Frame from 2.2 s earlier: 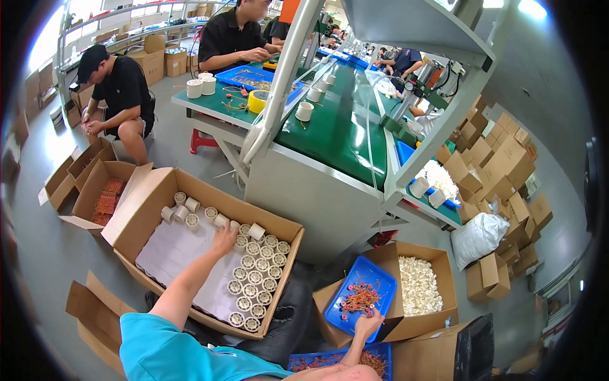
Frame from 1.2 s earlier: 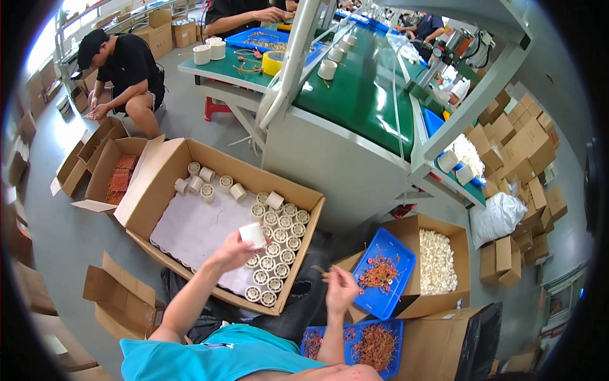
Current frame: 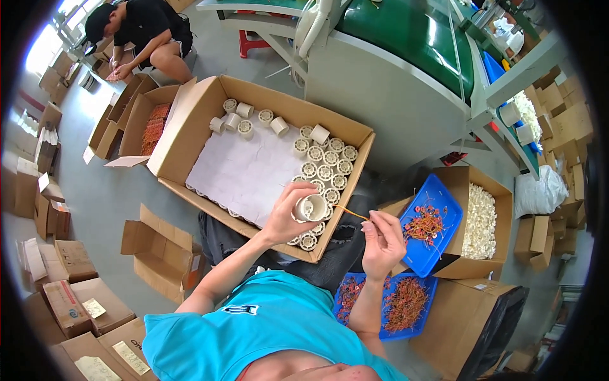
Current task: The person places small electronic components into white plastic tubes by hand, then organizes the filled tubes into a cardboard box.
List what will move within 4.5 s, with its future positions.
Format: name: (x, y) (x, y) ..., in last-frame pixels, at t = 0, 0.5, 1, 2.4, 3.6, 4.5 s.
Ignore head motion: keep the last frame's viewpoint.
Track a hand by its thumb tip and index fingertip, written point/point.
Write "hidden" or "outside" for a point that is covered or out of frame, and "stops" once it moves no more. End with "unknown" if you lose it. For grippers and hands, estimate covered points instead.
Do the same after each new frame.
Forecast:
white plastic tube: (311, 208) (314, 211) (317, 216) (314, 227) (366, 61) hidden
small component with orange wires: (356, 214) (335, 224) (334, 227) hidden hidden hidden
left hand: (315, 219)/(311, 187) (315, 225)/(321, 195) (318, 231)/(323, 199) (319, 237)/(324, 214) (375, 81)/(370, 54) (336, 109)/(345, 98)
right hand: (368, 222)/(372, 212) (343, 229)/(348, 221) (339, 230)/(341, 221) (319, 230)/(316, 220) (385, 229)/(392, 218) (429, 247)/(431, 247)

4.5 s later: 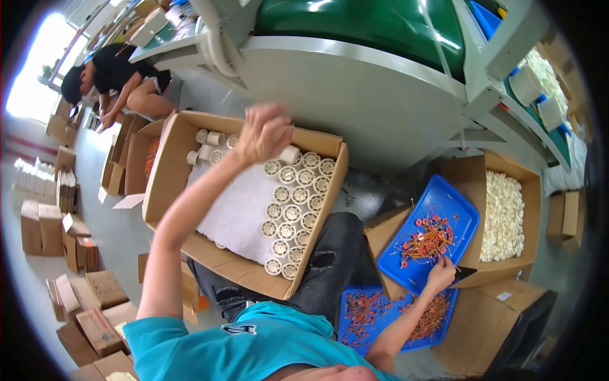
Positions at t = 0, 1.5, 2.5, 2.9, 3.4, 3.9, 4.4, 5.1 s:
white plastic tube: (272, 169) (263, 270) (234, 257) (247, 255) (258, 260) stops
small component with orange wires: (442, 255) (282, 263) (271, 269) (246, 274) (247, 268) hidden hidden hidden
left hand: (289, 126)/(289, 115) (273, 289)/(273, 260) (249, 262)/(227, 241) (258, 253)/(239, 237) (262, 261)/(250, 244) (260, 263)/(249, 247) (257, 266)/(249, 251) (262, 262)/(255, 246)
right hand: (441, 259)/(446, 258) (291, 267)/(286, 257) (273, 271)/(270, 261) (262, 287)/(255, 277) (250, 272)/(244, 264) (249, 266)/(245, 256) (247, 266)/(242, 258) (251, 264)/(248, 256)

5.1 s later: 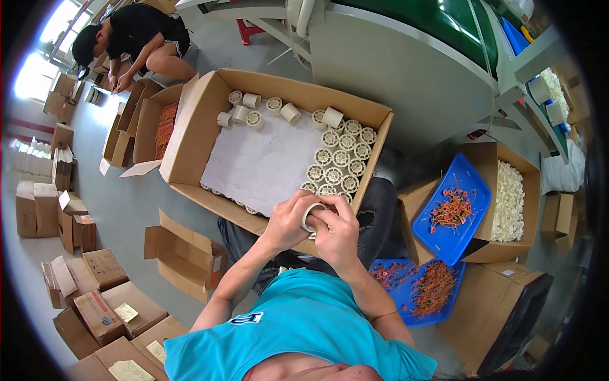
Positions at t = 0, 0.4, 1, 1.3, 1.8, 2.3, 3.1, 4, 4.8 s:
white plastic tube: (314, 217) (331, 209) outside outside outside outside outside outside hidden
white plastic tube: (323, 157) (323, 157) (323, 157) (323, 157) (323, 157) (323, 157) (339, 204) (338, 204) (395, 248)
small component with orange wires: hidden hidden hidden hidden hidden hidden hidden (465, 225) (425, 229)
left hand: (317, 218)/(318, 199) (332, 211)/(338, 190) outside outside (307, 156)/(311, 137) (335, 164)/(323, 142) (347, 222)/(346, 197) (344, 223)/(343, 207) (389, 263)/(402, 244)
right hand: (311, 219)/(310, 210) (330, 209)/(330, 198) (437, 201)/(444, 189) (450, 234)/(456, 229) (460, 222)/(461, 223) (482, 230)/(488, 227) (474, 233)/(478, 225) (463, 231)/(465, 228) (440, 228)/(441, 216)

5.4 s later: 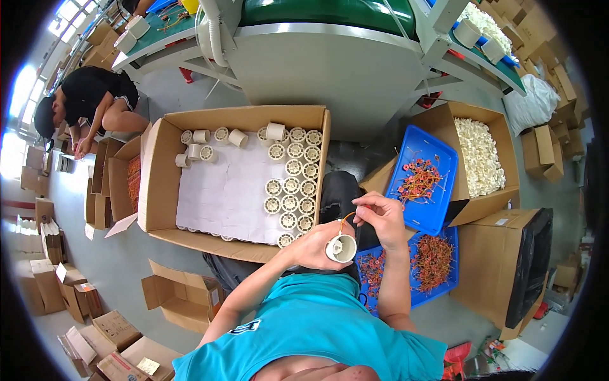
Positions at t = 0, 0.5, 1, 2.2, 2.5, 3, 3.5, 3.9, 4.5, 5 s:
white plastic tube: (341, 249) (341, 253) (404, 229) (294, 224) (290, 219) (290, 218) (284, 216) (283, 215) (301, 218) (304, 219)
small component with orange wires: (349, 216) (334, 215) (441, 192) (326, 220) (310, 219) (301, 215) (297, 216) (297, 217) (304, 214) (308, 218)
left hand: (347, 264)/(353, 240) (343, 267)/(347, 245) (402, 253)/(410, 230) (310, 227)/(298, 208) (306, 217)/(289, 201) (299, 214)/(285, 199) (298, 208)/(279, 197) (296, 206)/(274, 196) (310, 223)/(302, 198) (309, 222)/(302, 199)
right hand: (357, 211)/(353, 203) (336, 217)/(336, 215) (444, 202)/(446, 200) (347, 217)/(351, 204) (326, 224)/(326, 212) (312, 223)/(311, 210) (312, 223)/(312, 213) (310, 223)/(310, 213) (302, 221)/(307, 208) (305, 226)/(312, 217)

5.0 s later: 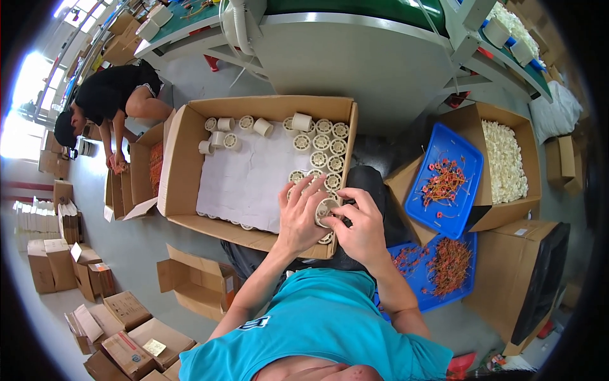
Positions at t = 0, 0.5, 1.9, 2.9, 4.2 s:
white plastic tube: (326, 212) (326, 216) (329, 221) outside outside
left hand: (331, 216)/(326, 192) (337, 224)/(332, 198) (333, 227)/(333, 205) outside (305, 139)/(298, 126)
right hand: (327, 220)/(334, 211) (328, 221)/(327, 211) (330, 222)/(326, 213) (430, 200)/(438, 189) (447, 210)/(456, 200)

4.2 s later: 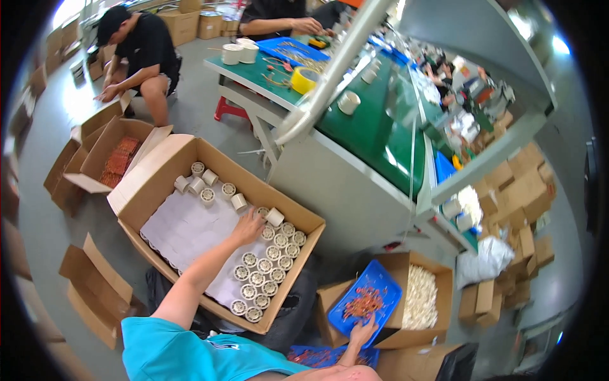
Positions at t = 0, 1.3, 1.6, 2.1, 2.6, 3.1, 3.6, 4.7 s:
white plastic tube: (262, 213) (243, 214) (262, 265) (292, 300) (275, 310) (279, 284) (283, 287) (283, 291)
small component with orange wires: hidden (376, 295) (402, 300) (315, 288) (307, 288) (306, 288) (300, 289) hidden
left hand: (263, 227)/(262, 214) (242, 222)/(238, 211) (263, 278)/(268, 261) (295, 322)/(304, 302) (276, 326)/(287, 309) (291, 291)/(287, 270) (287, 291)/(289, 272) (281, 294)/(293, 276)
right hand: (361, 321)/(371, 315) (378, 292)/(382, 293) (399, 299)/(401, 299) (326, 295)/(326, 284) (320, 290)/(323, 283) (316, 293)/(323, 288) (302, 293)/(308, 285) (286, 292)/(288, 284)

